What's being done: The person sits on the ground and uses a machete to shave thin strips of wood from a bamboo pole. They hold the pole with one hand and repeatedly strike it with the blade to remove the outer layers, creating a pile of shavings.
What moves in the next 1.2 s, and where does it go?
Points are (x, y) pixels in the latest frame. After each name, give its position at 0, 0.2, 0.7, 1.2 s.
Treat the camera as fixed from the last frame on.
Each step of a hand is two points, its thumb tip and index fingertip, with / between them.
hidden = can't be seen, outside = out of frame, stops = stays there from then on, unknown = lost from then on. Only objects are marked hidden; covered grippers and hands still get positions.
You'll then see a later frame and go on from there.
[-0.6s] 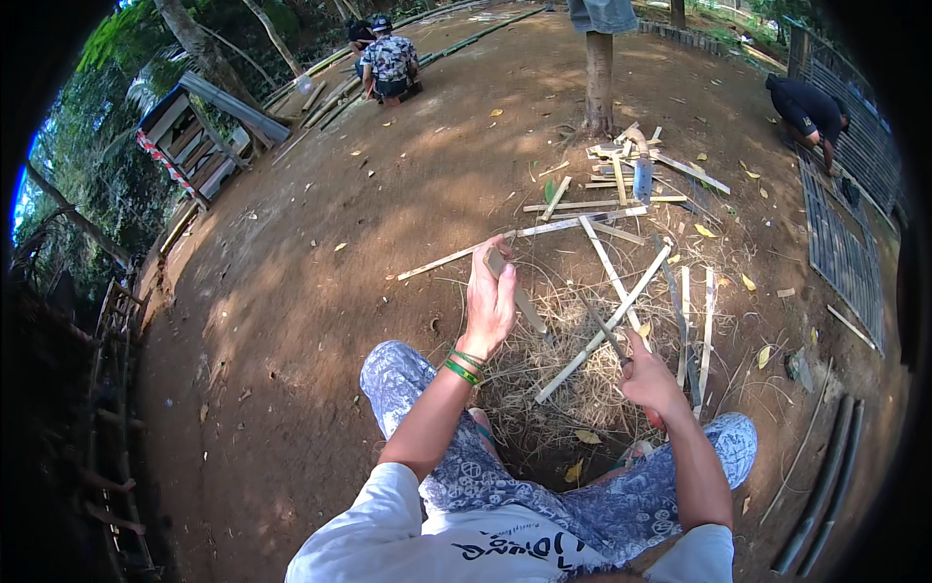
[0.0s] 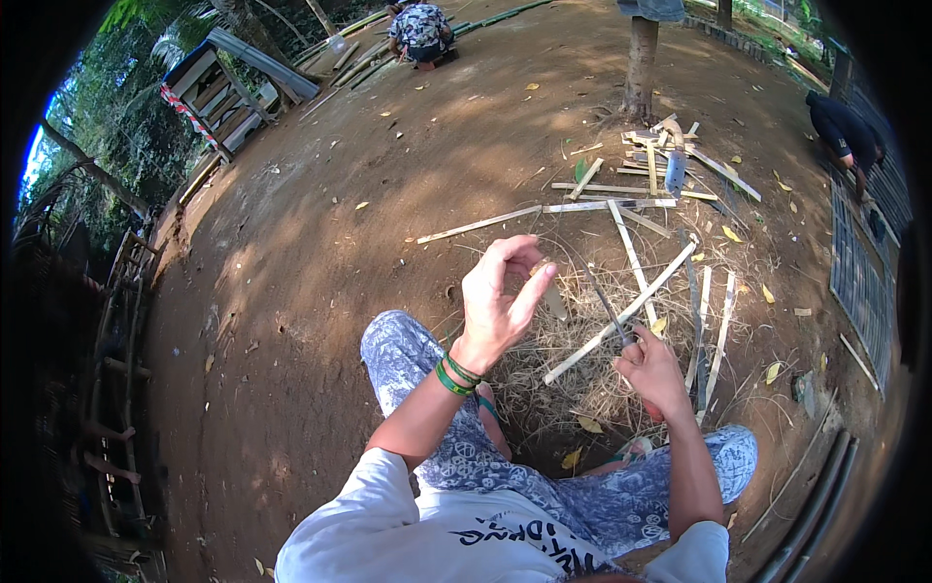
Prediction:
machete with dark blade: (612, 312) (612, 279) (600, 282) (538, 310)
short flat bamboo strip: (550, 294) (542, 296) (548, 323) (546, 344)
left hand: (550, 270)/(537, 250) (561, 304)/(548, 289) (548, 334)/(540, 319) (539, 352)/(538, 340)
right hand: (620, 359)/(631, 350) (621, 338)/(632, 361) (610, 369)/(614, 381) (593, 407)/(596, 400)

